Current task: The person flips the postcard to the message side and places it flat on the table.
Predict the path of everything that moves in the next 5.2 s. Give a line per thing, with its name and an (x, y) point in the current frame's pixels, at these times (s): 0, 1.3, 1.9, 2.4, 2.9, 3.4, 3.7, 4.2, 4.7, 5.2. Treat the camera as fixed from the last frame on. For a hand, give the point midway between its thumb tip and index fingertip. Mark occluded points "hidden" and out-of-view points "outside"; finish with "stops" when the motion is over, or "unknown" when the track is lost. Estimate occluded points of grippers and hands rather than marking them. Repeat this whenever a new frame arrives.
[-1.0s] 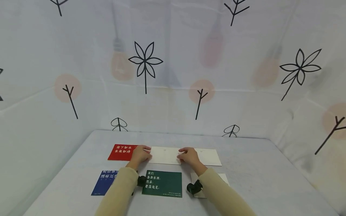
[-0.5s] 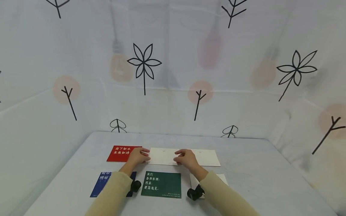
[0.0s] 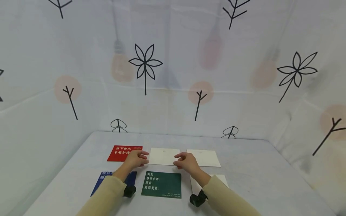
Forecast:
green postcard with white back: (162, 184) (162, 184) (162, 184) (162, 184) (162, 182) (161, 176) (161, 173) (162, 170) (162, 171) (162, 174)
left hand: (153, 158) (152, 176) (151, 182) (151, 181) (150, 179) (148, 176) (148, 175) stops
right hand: (179, 161) (179, 176) (181, 182) (182, 181) (183, 180) (183, 178) (183, 174) stops

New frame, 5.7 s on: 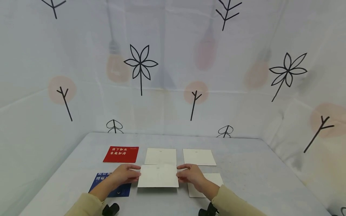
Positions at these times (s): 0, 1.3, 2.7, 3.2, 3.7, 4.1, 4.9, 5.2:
left hand: (145, 172) (146, 179) (146, 179) (142, 171) (133, 166) (126, 162) (113, 152) (112, 151)
right hand: (181, 172) (181, 181) (180, 180) (175, 174) (169, 167) (163, 164) (151, 158) (146, 156)

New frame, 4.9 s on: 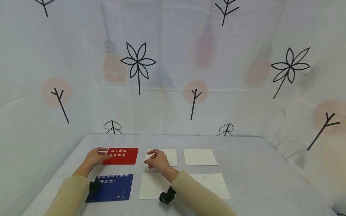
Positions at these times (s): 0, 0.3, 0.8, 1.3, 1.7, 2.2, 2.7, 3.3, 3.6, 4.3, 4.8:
red postcard with white back: (121, 156) (121, 156) (121, 156) (122, 156) (121, 154) (121, 150) (121, 149) (121, 149) (120, 149) (120, 152) (121, 154)
left hand: (112, 154) (111, 153) (110, 154) (110, 155) (109, 155) (110, 152) (110, 149) (108, 149) (108, 148) (108, 151) (110, 154)
right hand: (151, 159) (146, 157) (142, 156) (142, 156) (143, 156) (142, 152) (142, 149) (143, 150) (142, 150) (140, 152) (141, 157)

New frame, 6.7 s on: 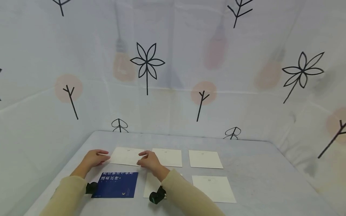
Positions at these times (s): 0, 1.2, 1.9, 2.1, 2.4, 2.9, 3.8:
blue postcard with white text: (116, 185) (116, 185) (116, 186) (116, 185) (116, 183) (118, 174) (117, 172)
left hand: (111, 157) (109, 176) (104, 184) (104, 184) (104, 180) (104, 174) (101, 175)
right hand: (142, 161) (138, 178) (138, 184) (138, 184) (138, 181) (140, 175) (140, 172)

